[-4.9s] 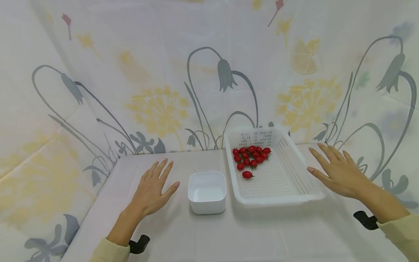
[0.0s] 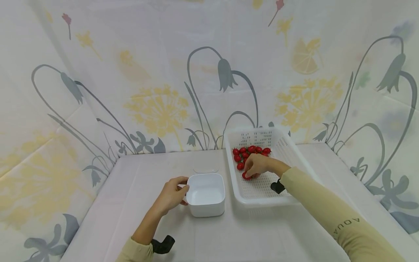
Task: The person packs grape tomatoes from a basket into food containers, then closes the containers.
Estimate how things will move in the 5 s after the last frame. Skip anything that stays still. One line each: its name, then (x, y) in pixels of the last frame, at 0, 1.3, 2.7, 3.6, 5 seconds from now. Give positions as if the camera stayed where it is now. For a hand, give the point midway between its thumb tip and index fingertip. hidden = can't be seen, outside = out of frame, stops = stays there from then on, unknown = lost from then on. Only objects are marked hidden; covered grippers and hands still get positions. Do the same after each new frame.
red grape tomato: (247, 175) (245, 165) (227, 166) (199, 182) (197, 194)
right hand: (246, 174) (246, 164) (229, 166) (200, 182) (199, 194)

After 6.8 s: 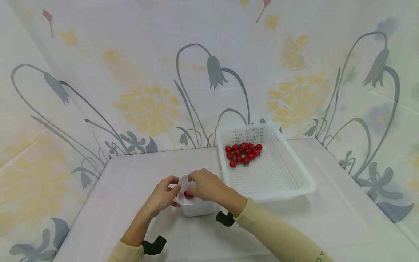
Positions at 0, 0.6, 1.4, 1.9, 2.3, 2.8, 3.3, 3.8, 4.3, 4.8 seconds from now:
red grape tomato: (246, 161) (246, 161) (246, 161) (246, 161) (246, 161) (246, 161) (244, 161) (244, 164) (247, 161) (254, 157)
right hand: (191, 186) (209, 176) (240, 150) (250, 149) (252, 156) (250, 160) (246, 161) (245, 163) (248, 160) (254, 156)

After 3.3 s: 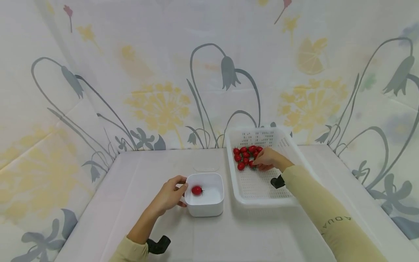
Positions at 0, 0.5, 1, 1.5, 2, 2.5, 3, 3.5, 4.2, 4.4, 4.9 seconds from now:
red grape tomato: (253, 164) (252, 167) (257, 164) (264, 160) (266, 159) (264, 159) (255, 160) (244, 166) (225, 173) (218, 177) (207, 183)
right hand: (255, 164) (253, 166) (257, 164) (264, 160) (264, 156) (262, 157) (257, 160) (246, 166) (227, 173) (221, 176) (210, 182)

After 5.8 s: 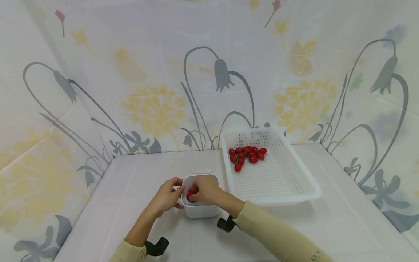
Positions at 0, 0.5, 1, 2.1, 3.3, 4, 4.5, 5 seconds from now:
right hand: (193, 196) (192, 199) (193, 199) (203, 187) (243, 159) (255, 153) (256, 158) (255, 160)

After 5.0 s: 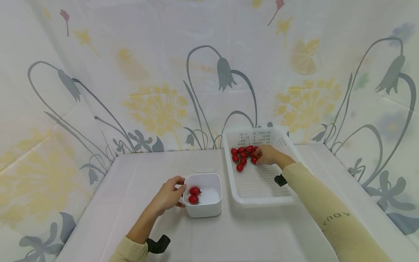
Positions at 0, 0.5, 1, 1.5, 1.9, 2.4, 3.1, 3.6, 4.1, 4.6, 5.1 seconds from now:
red grape tomato: (254, 160) (255, 163) (254, 164) (253, 161) (253, 158) (252, 158) (248, 164) (240, 165) (232, 170) (222, 173) (210, 177)
right hand: (257, 160) (257, 163) (255, 164) (254, 161) (254, 159) (253, 158) (249, 163) (242, 166) (233, 169) (223, 175) (212, 179)

